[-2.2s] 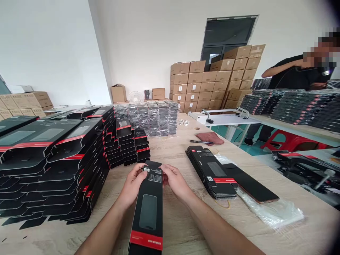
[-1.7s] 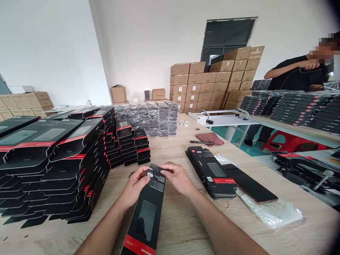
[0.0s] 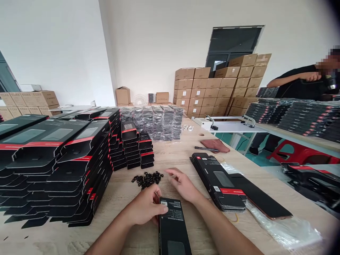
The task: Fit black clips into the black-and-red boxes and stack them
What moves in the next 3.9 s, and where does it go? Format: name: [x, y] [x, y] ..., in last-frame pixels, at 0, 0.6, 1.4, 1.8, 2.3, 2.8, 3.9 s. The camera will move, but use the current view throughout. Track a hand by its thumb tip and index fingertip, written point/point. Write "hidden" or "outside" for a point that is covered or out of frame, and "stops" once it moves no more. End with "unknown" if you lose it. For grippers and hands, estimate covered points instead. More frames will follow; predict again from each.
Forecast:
black-and-red box: [174, 232] [180, 246] [150, 179] [158, 195] [162, 136] [142, 134] [142, 134]
black-and-red box: [219, 177] [219, 177] [219, 177] [219, 177] [219, 177] [213, 177] [142, 159]
small black clip: hidden [163, 177] hidden hidden [170, 183] stops
left hand: [167, 206]/[161, 198] [159, 248]/[183, 225] [134, 191]/[140, 173] [133, 192]/[148, 174] [143, 187]/[153, 169] [144, 190]/[153, 179] [152, 187]/[154, 179]
right hand: [167, 176]/[163, 170] [167, 179]/[162, 176] [175, 184]/[172, 185] [170, 179]/[163, 173] [165, 137]/[164, 137] [199, 158]/[212, 160] [176, 184]/[174, 184]

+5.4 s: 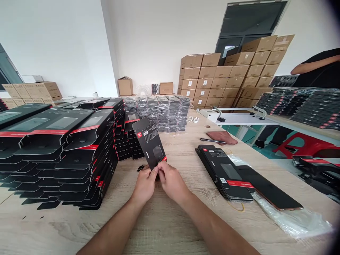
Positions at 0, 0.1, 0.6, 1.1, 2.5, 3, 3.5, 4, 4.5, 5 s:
black-and-red box: [151, 145] [151, 147] [152, 183] [150, 188] [160, 194] [154, 203] [153, 210] [155, 212] [155, 210] [171, 221]
left hand: [159, 166]/[163, 169] [160, 166]/[165, 170] [152, 165]/[164, 167] [150, 163]/[168, 172] [154, 162]/[150, 153] [155, 164]/[157, 162] [160, 172]/[164, 169] [161, 175]/[162, 163] [157, 170]/[160, 165] [161, 185]/[155, 185]
right hand: [160, 169]/[157, 171] [165, 163]/[164, 164] [163, 172]/[169, 174] [180, 155]/[177, 153] [163, 170]/[163, 154] [165, 163]/[163, 168] [170, 162]/[170, 168] [167, 168]/[168, 171] [170, 165]/[162, 168] [176, 169]/[170, 162]

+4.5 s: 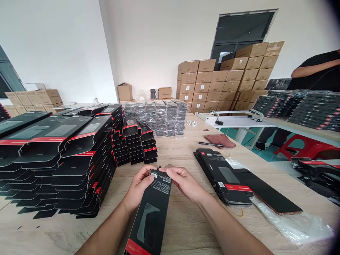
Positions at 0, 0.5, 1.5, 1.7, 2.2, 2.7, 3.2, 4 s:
black-and-red box: [151, 216] [169, 228] [169, 203] [169, 196] [153, 125] [145, 125] stops
black-and-red box: [224, 173] [224, 173] [224, 173] [224, 173] [219, 173] [214, 172] [180, 154] [146, 153]
left hand: [154, 175]/[157, 170] [159, 191]/[153, 191] [141, 197]/[158, 178] [142, 189]/[155, 164] [145, 185]/[154, 166] [150, 189]/[158, 176] [153, 175]/[165, 177] [150, 179]/[152, 171]
right hand: [167, 170]/[159, 173] [174, 174]/[168, 167] [173, 175]/[160, 174] [171, 186]/[162, 173] [157, 120]/[157, 125] [217, 166]/[231, 170] [193, 150]/[190, 152] [171, 170]/[170, 171]

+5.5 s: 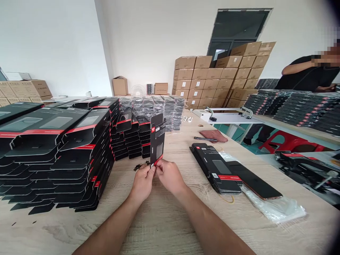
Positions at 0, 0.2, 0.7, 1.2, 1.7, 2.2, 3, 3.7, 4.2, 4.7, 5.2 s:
black-and-red box: [157, 142] [149, 144] [153, 145] [146, 179] [150, 188] [150, 189] [149, 179] [152, 198] [148, 207] [150, 210] [145, 204]
left hand: [156, 166]/[160, 171] [155, 165]/[158, 166] [157, 167]/[161, 167] [145, 165]/[160, 168] [149, 167]/[166, 174] [154, 170]/[166, 174] [143, 157]/[146, 159] [149, 161]/[150, 158] [155, 169]/[158, 166] [155, 171]/[155, 158] [148, 163]/[150, 157]
right hand: [158, 167]/[155, 170] [156, 166]/[157, 166] [158, 166]/[166, 165] [152, 179]/[160, 185] [175, 153]/[171, 149] [178, 155]/[172, 153] [153, 174]/[150, 174] [158, 163]/[155, 161] [163, 161]/[163, 164] [162, 165]/[164, 168] [161, 162]/[152, 158]

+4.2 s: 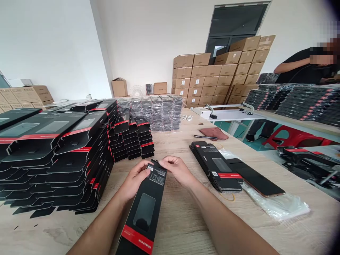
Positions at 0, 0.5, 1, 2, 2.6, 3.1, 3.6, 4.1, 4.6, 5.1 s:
black-and-red box: [145, 208] [147, 211] [143, 205] [149, 169] [157, 124] [141, 117] stops
black-and-red box: [216, 163] [216, 163] [216, 163] [216, 163] [216, 163] [216, 163] [208, 149] [144, 148] [147, 147] [139, 144]
left hand: [152, 170]/[155, 166] [152, 172]/[152, 158] [144, 164]/[147, 158] [131, 157]/[130, 150] [139, 162]/[136, 147] [144, 169]/[148, 160] [153, 168]/[162, 173] [152, 172]/[153, 165] [151, 169]/[153, 165] [150, 166]/[151, 161]
right hand: [160, 161]/[161, 164] [159, 165]/[162, 168] [157, 162]/[149, 159] [155, 174]/[150, 169] [158, 121]/[159, 120] unknown

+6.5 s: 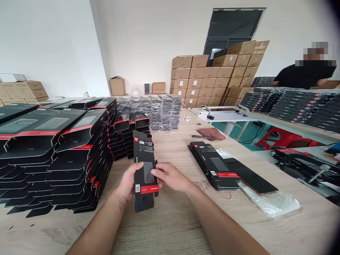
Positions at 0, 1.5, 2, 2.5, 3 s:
black-and-red box: [144, 171] [162, 186] [150, 185] [148, 199] [146, 207]
left hand: [144, 162]/[157, 164] [158, 167]/[161, 174] [145, 159]/[143, 154] [149, 162]/[149, 158] [154, 169]/[157, 165]
right hand: [151, 171]/[156, 178] [164, 158]/[161, 156] [155, 166]/[155, 158] [159, 160]/[157, 162] [163, 159]/[164, 163]

